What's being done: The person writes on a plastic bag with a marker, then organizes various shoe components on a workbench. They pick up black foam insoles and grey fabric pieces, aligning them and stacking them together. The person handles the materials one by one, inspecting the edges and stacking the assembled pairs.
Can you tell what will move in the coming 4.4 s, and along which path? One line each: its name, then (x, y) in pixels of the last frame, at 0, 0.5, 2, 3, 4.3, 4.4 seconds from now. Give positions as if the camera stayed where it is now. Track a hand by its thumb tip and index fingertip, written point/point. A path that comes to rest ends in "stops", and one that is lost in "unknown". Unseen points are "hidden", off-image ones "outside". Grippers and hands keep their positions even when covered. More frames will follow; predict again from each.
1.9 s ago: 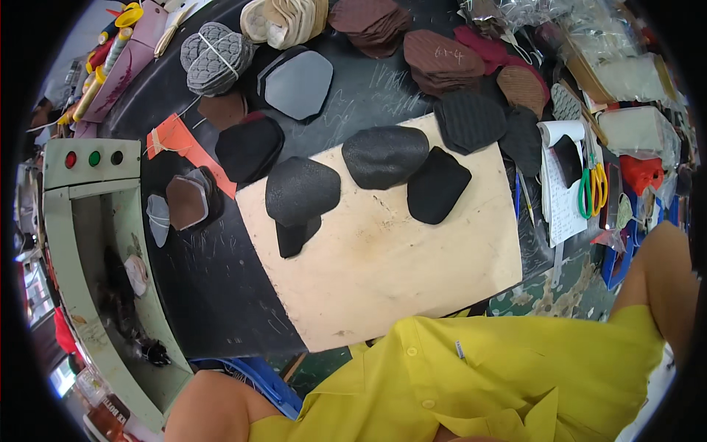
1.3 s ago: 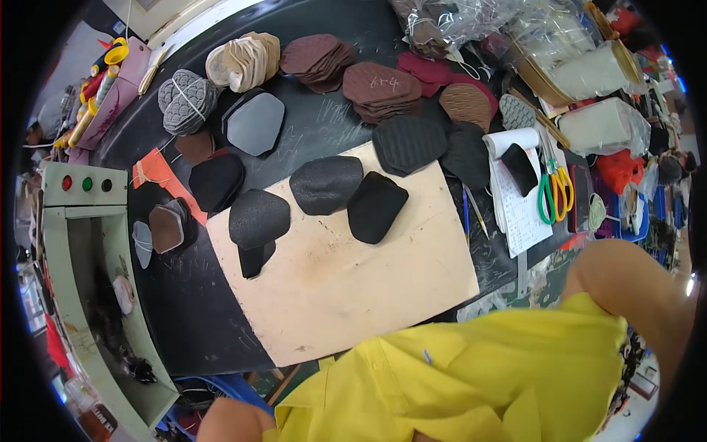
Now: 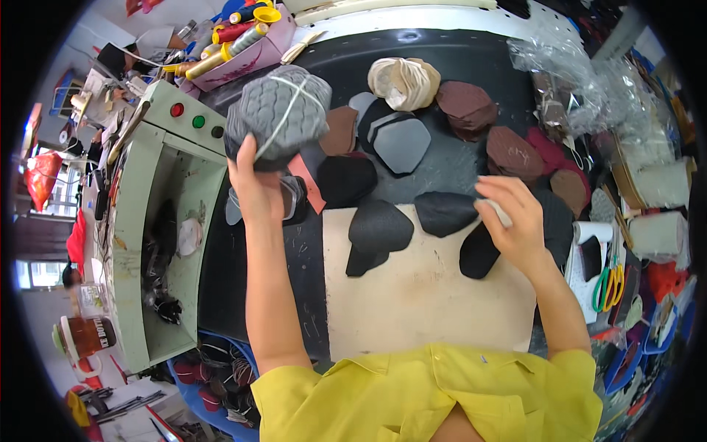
bundle of grey and black quilted pads: (281, 115) (452, 314) (424, 313) (437, 346) (368, 274) (378, 273)
white tie string: (289, 102) (455, 301) (455, 307) (449, 317) (592, 254) (592, 254)
black ribbed pad stack: (556, 221) (556, 221) (556, 221) (556, 221) (537, 207) (534, 203)
left hand: (249, 140)/(245, 125) (446, 342)/(396, 265) (412, 326)/(390, 288) (425, 367)/(438, 312) (316, 304)/(341, 252) (337, 290)/(361, 248)
right hand: (476, 217)/(481, 190) (457, 333)/(464, 278) (468, 279)/(475, 282) (453, 328)/(448, 331) (561, 237)/(561, 220) (557, 233)/(554, 216)

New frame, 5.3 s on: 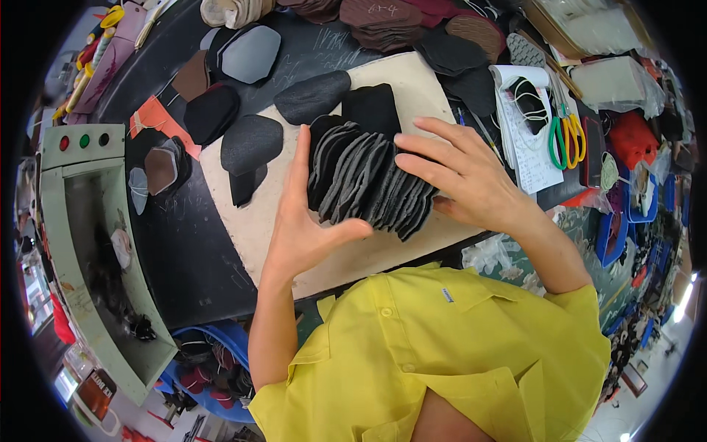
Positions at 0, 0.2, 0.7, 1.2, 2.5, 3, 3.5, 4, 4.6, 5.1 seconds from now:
bundle of grey and black quilted pads: (353, 175) (342, 165) (332, 155) (317, 184) (467, 161) stops
stack of black quilted pads: (407, 202) (403, 203) (406, 205) (420, 59) stops
bundle of cream pads: (235, 10) (235, 10) (235, 10) (235, 10) (235, 10) outside outside outside (136, 96) (151, 119)
stack of grey and black fabric pieces: (250, 54) (250, 54) (250, 54) (250, 54) (250, 54) (250, 54) (250, 54) (250, 54) (250, 54) (267, 69)
left hand: (354, 196)/(308, 125) (349, 196)/(302, 124) (337, 177)/(298, 132) (313, 209)/(283, 153) (236, 24)/(228, 22) outside (288, 7)/outside (182, 2)/outside (110, 137)/(112, 133) (152, 160)/(134, 167)
right hand: (436, 195)/(401, 162) (432, 184)/(402, 165) (449, 210)/(421, 187) (462, 79)/(440, 52) (486, 167)/(478, 107) (493, 140)/(498, 105) outside outside (164, 19)/(171, 16) (252, 61)/(252, 27)

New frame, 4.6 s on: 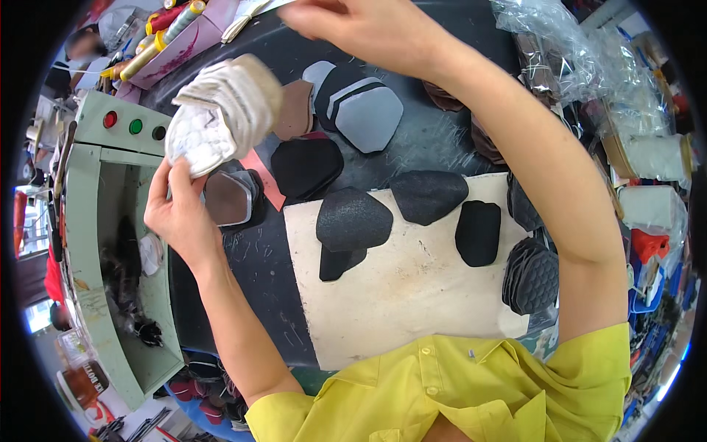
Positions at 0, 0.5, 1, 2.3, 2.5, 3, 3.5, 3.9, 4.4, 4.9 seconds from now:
bundle of cream pads: (224, 113) (226, 137) stops
black foam insole piece: (355, 219) (355, 219) (353, 217) (394, 274) stops
black foam insole piece: (339, 263) (339, 263) (339, 263) (324, 258) (324, 259) (327, 261) (312, 261) (414, 285) (360, 284) (383, 276)
stack of black and maroon pads: (429, 196) (429, 196) (429, 196) (429, 196) (429, 196) (429, 196) (427, 198) (422, 197) (426, 274) (344, 214)
stack of grey and black fabric pieces: (368, 118) (372, 134) stops
left hand: (182, 155)/(182, 146) (224, 192)/(198, 190) (344, 234)/(317, 200) (349, 288)/(333, 271) (343, 286)/(339, 278) (303, 273)/(268, 260) (294, 277)/(286, 263) (399, 284)/(385, 267) (402, 271)/(368, 271) (409, 303)/(403, 272)
right hand: (304, 39)/(306, 36) (361, 121)/(362, 76) (394, 117)/(394, 81) (358, 241)/(359, 224) (356, 239)/(353, 224) (359, 238)/(350, 225) (437, 196)/(421, 165) (435, 193)/(418, 160) (457, 281)/(453, 278) (349, 217)/(337, 191)

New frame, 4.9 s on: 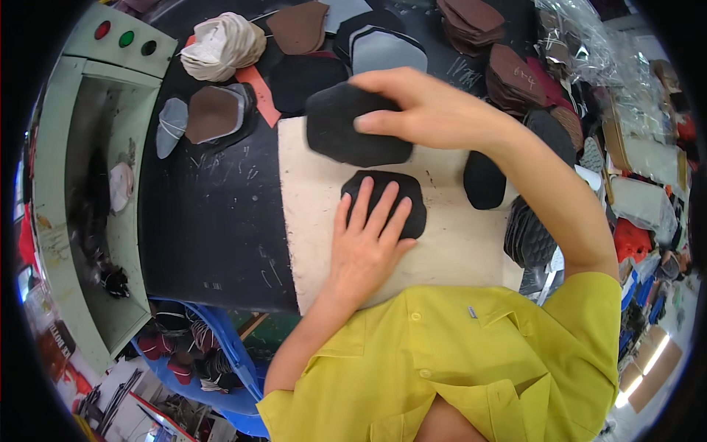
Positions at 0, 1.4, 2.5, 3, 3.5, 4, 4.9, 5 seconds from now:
black foam insole piece: (383, 208) (391, 189) stops
stack of black and maroon pads: (356, 125) (292, 127) stops
stack of grey and black fabric pieces: (388, 54) (418, 68) (434, 106) (460, 139) (469, 175) (472, 212) (459, 309) (453, 300)
left hand: (408, 242)/(406, 205) (348, 156)/(348, 136) (420, 137)/(398, 84) (422, 187)/(407, 119) (429, 212)/(416, 143) (428, 228)/(424, 163) (411, 281)/(424, 244) (404, 275)/(415, 243)
right hand: (362, 127)/(348, 102) (426, 46)/(430, 32) (453, 128)/(447, 113) (460, 176)/(462, 169) (463, 202)/(460, 195) (460, 219)/(453, 214) (456, 262)/(441, 230) (451, 254)/(438, 222)

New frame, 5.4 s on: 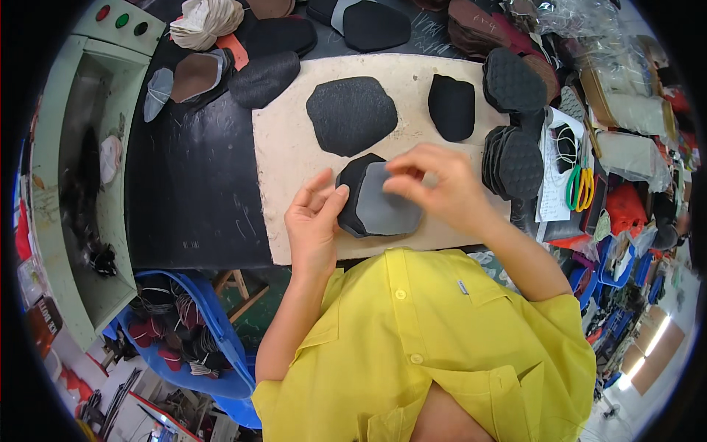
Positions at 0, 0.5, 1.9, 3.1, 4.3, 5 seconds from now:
stack of grey and black fabric pieces: (374, 197) (356, 174) (356, 174) (356, 174) (356, 174) (368, 202)
grey fabric piece with black foam backing: (387, 200) (381, 200) (374, 143) (386, 154) (337, 105) (337, 105)
left hand: (346, 190)/(334, 173) (374, 215)/(369, 209) (365, 189)/(375, 164) (369, 188)/(367, 175) (311, 122)/(294, 114) (340, 205)/(356, 192)
right hand: (395, 184)/(394, 166) (388, 205)/(384, 191) (396, 182)/(392, 185) (396, 192)/(397, 192) (483, 256)/(494, 238) (407, 211)/(395, 191)

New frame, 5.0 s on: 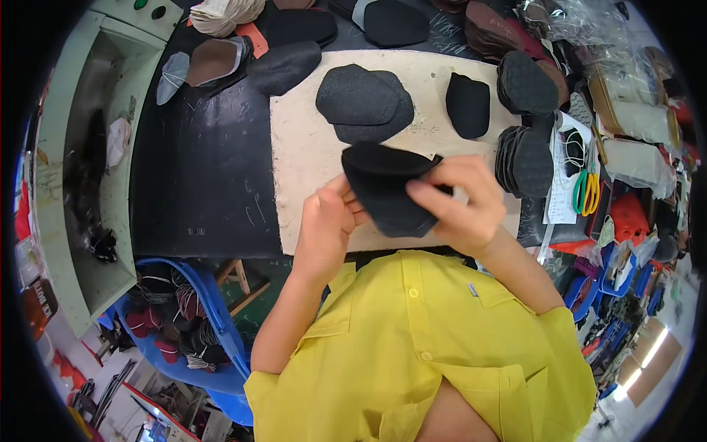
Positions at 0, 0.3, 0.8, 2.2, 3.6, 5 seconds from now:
stack of grey and black fabric pieces: (389, 188) (381, 168) (400, 153) (401, 157) (364, 137) (435, 172)
left hand: (359, 191)/(373, 181) (368, 181)/(376, 163) (405, 194)/(380, 140) (380, 184)/(384, 174) (344, 168)/(340, 140) (412, 179)/(408, 158)
right hand: (424, 201)/(415, 179) (414, 220)/(429, 185) (405, 172)/(401, 163) (399, 172)/(398, 154) (382, 174)/(388, 165) (450, 180)/(460, 156)

